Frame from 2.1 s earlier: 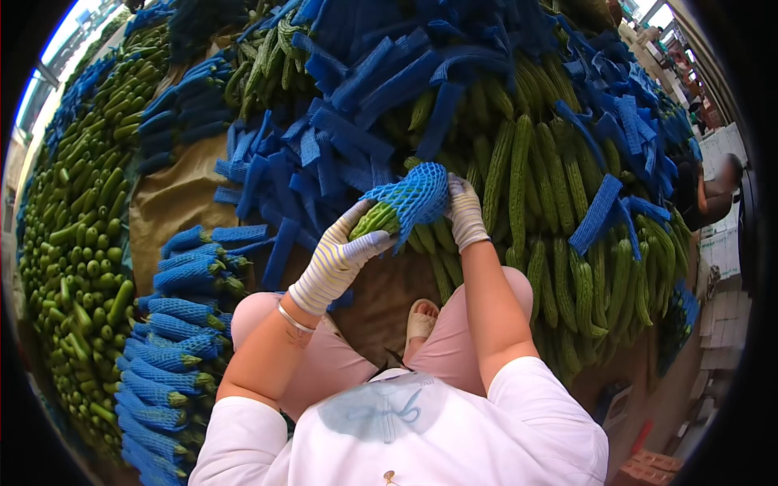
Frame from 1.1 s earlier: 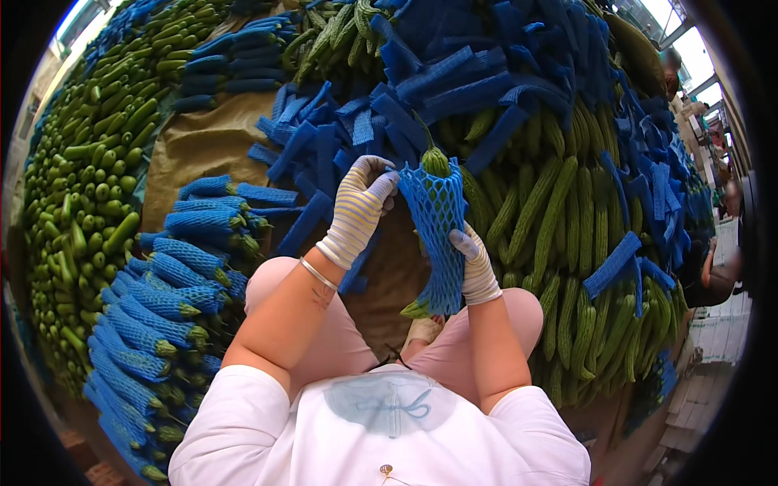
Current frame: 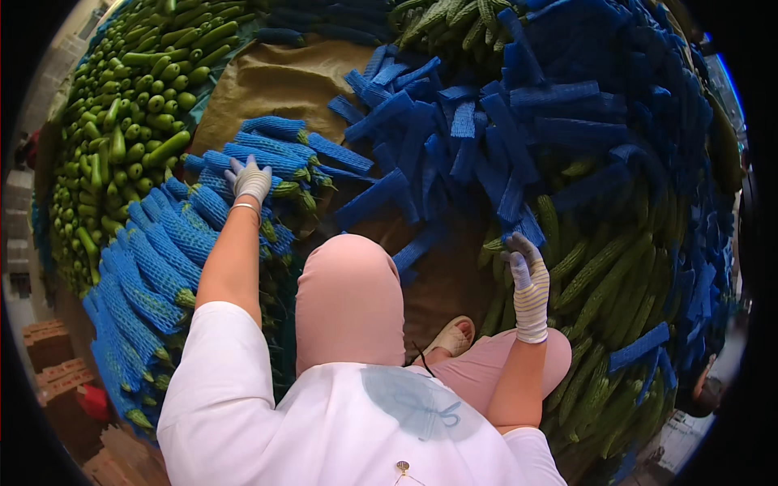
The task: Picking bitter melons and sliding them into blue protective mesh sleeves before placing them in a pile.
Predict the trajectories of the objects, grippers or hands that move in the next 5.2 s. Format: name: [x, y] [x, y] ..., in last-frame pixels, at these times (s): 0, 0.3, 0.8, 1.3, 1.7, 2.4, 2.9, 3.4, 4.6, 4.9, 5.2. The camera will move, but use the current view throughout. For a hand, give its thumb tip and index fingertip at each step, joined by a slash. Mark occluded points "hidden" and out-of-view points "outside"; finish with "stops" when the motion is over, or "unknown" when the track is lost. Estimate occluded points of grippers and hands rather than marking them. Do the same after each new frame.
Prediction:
long green bitter melon: [608, 286] [608, 286] [608, 286] [608, 286] [608, 286] [608, 286] [608, 286] [621, 267] [574, 250] [578, 262] [572, 267]
blue foam mesh sleeve: [592, 186] [592, 186] [585, 177] [542, 239] [533, 231] [542, 231] [517, 263] [497, 279] [469, 277] [506, 286] [572, 269]
left hand: [269, 169]/[250, 157] [365, 137]/[366, 111] [478, 237]/[487, 209] [519, 225]/[519, 225] [492, 198]/[498, 198] [487, 191]/[500, 184] [508, 254]/[516, 244] [528, 257]/[550, 244] [520, 258]/[519, 233] [522, 274]/[534, 258] [531, 282]/[545, 262]
right hand: [515, 254]/[515, 237] [556, 232]/[563, 220] [588, 166]/[587, 161] [520, 243]/[529, 230] [535, 242]/[529, 232] [478, 257]/[476, 249] [459, 304]/[452, 297] [586, 288]/[601, 287] [542, 254]/[513, 248] [561, 260]/[555, 257] [604, 257]/[606, 256]

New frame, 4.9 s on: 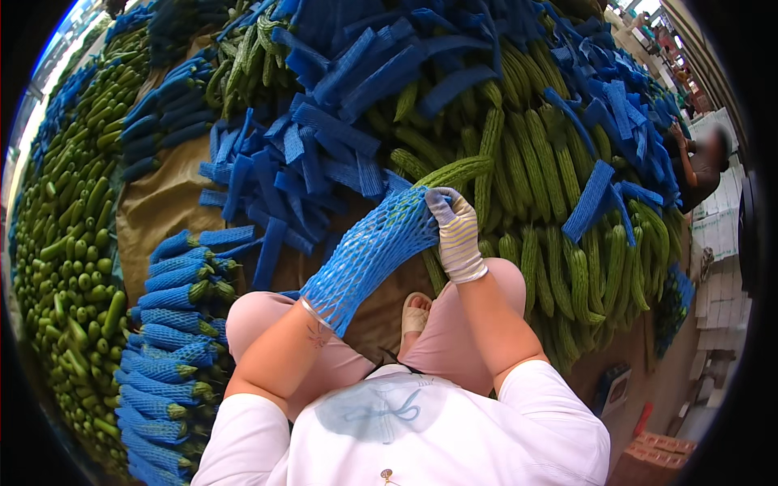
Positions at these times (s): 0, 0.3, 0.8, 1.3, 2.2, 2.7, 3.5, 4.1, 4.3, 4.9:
long green bitter melon: [432, 186] [438, 193] [444, 207] [159, 240] [145, 308] hidden hidden hidden hidden hidden
blue foam mesh sleeve: [371, 253] [435, 195] [445, 206] [150, 242] [145, 308] hidden hidden hidden hidden hidden
gourd in blue mesh sleeve: hidden hidden hidden hidden hidden hidden [149, 326] [140, 330] [123, 333] [126, 284]
left hand: [396, 231]/[403, 211] [395, 234]/[404, 208] [370, 233]/[377, 224] [157, 217]/[171, 214] [153, 203]/[144, 192] [114, 258]/[111, 260] [149, 311]/[158, 322] [130, 327]/[135, 328] [114, 337]/[119, 337] [88, 228]/[97, 221]
right hand: [427, 194]/[423, 195] [487, 160]/[493, 157] [451, 191]/[448, 180] [430, 198]/[425, 176] [460, 214]/[458, 198] [466, 232]/[463, 219] [479, 221]/[478, 212] [458, 216]/[463, 210] [454, 214]/[459, 207] [425, 209]/[422, 197]

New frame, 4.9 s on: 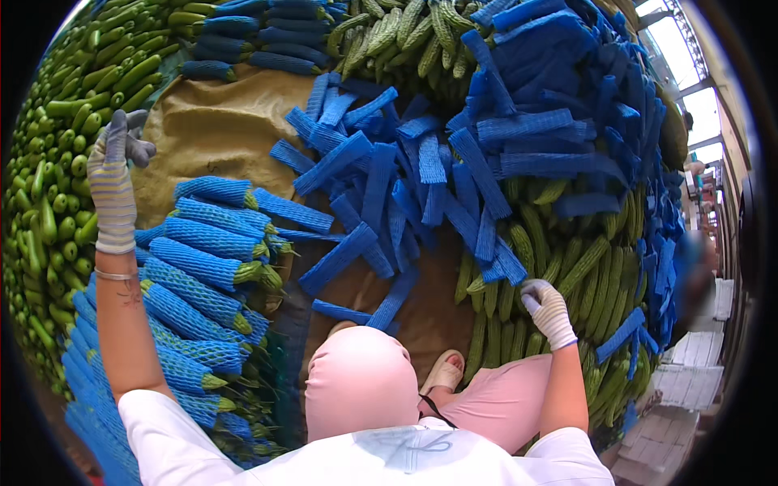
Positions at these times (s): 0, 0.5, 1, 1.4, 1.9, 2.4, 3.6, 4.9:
long green bitter melon: [581, 270] [581, 270] [581, 270] [581, 270] [581, 270] [581, 270] [569, 270] [545, 333]
blue foam mesh sleeve: [480, 173] [461, 178] [551, 273] [557, 307] [564, 318] [552, 310] [514, 346] [541, 333]
left hand: [123, 120]/[141, 114] [469, 344]/[481, 302] [519, 322]/[526, 299] [535, 331]/[537, 324] [558, 322]/[556, 320] [503, 317]/[508, 306] [528, 315]/[544, 298] [537, 347]/[545, 328]
right hand: [524, 301]/[525, 289] [467, 217]/[481, 199] [549, 311]/[525, 281] [537, 343]/[534, 301] [534, 315]/[533, 300] [515, 331]/[516, 321] [535, 301]/[547, 300] [549, 294]/[544, 294]

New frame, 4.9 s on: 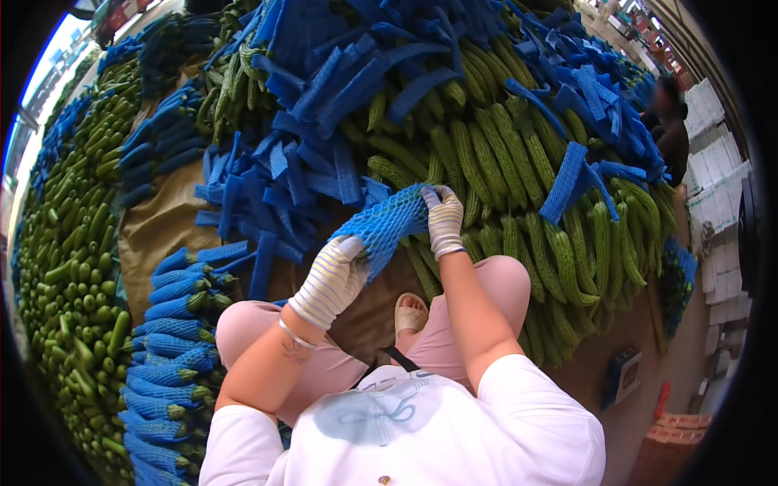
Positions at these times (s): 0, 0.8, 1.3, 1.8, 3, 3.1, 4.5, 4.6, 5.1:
long green bitter melon: [389, 221] [333, 233] [137, 288] [135, 331] hidden hidden hidden hidden hidden
blue foam mesh sleeve: [384, 224] [331, 227] [133, 290] [133, 332] hidden hidden hidden hidden hidden
blue foam mesh sleeve: [346, 170] [346, 170] [346, 170] [346, 170] [346, 170] [345, 165] [351, 200] [374, 184] [345, 192]
left hand: [371, 237]/[382, 217] [349, 230]/[355, 205] [130, 279]/[139, 288] [143, 259]/[136, 263] [322, 187]/[315, 167] [316, 187]/[309, 169] [397, 238]/[408, 219] [372, 216]/[377, 200] [361, 202]/[365, 189]
right hand: [425, 187]/[425, 191] [375, 200]/[380, 165] [420, 220]/[430, 190] [409, 228]/[412, 200] [352, 199]/[355, 185] [351, 196]/[354, 185] [371, 200]/[371, 196] [384, 188]/[383, 184] [362, 197]/[358, 191]

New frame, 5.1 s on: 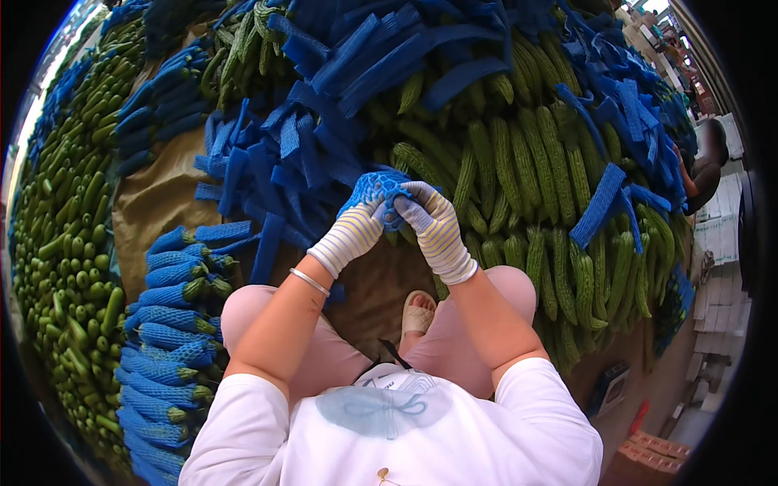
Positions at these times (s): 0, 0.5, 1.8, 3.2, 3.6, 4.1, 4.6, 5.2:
green bitter melon: [483, 160] [483, 160] [475, 166] [397, 219] [447, 231] [312, 222] [138, 300] [146, 296]
blue foam mesh sleeve: [379, 194] [316, 228] [366, 223] [398, 223] [444, 241] [282, 255] [134, 300] [143, 296]
left hand: [393, 204]/[399, 188] [364, 181]/[389, 157] [374, 209]/[386, 187] [389, 251]/[396, 206] [431, 301]/[434, 281] [320, 171]/[324, 158] [142, 281]/[143, 300] [171, 280]/[150, 277]
right hand: [398, 202]/[394, 195] [350, 281]/[340, 280] [471, 201]/[496, 194] [445, 151]/[442, 153] [477, 195]/[441, 191] [490, 206]/[464, 165] [517, 213]/[511, 202] [483, 243]/[484, 220]

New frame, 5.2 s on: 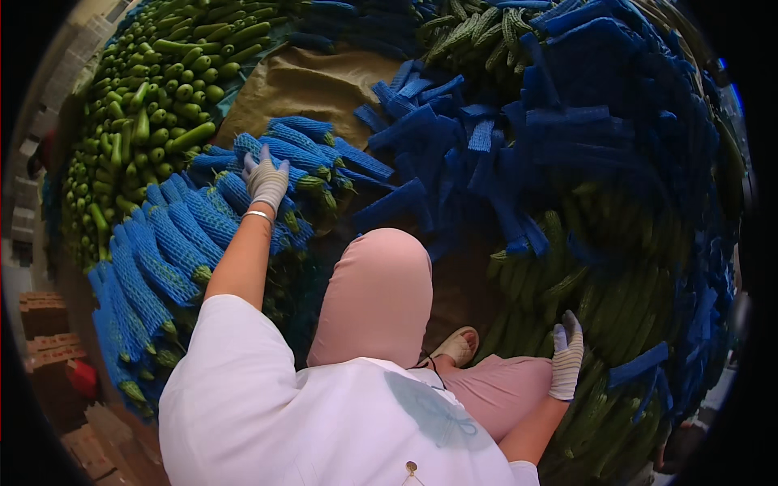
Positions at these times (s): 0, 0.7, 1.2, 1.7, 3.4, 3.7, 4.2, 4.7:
green bitter melon: [258, 158] [282, 175] stops
blue foam mesh sleeve: [255, 156] [280, 171] stops
blue foam mesh sleeve: [532, 234] [520, 230] [551, 231] [550, 252] [513, 248] [492, 246] [506, 274] [512, 296]
curved green bitter melon: [571, 279] [571, 279] [571, 279] [571, 279] [571, 279] [570, 279] [582, 281] [550, 293]
left hand: [285, 163]/[265, 145] [517, 231]/[516, 203] [532, 257]/[540, 255] [540, 249]/[537, 252] [534, 256]/[563, 231] [536, 259]/[545, 223] [526, 298]/[560, 257] [538, 319]/[567, 295]
right hand: [559, 328]/[568, 312] [526, 240]/[532, 235] [540, 261]/[550, 252] [557, 265]/[552, 254] [460, 298]/[463, 285] [561, 277]/[571, 287] [580, 284]/[575, 280] [565, 285]/[558, 284]

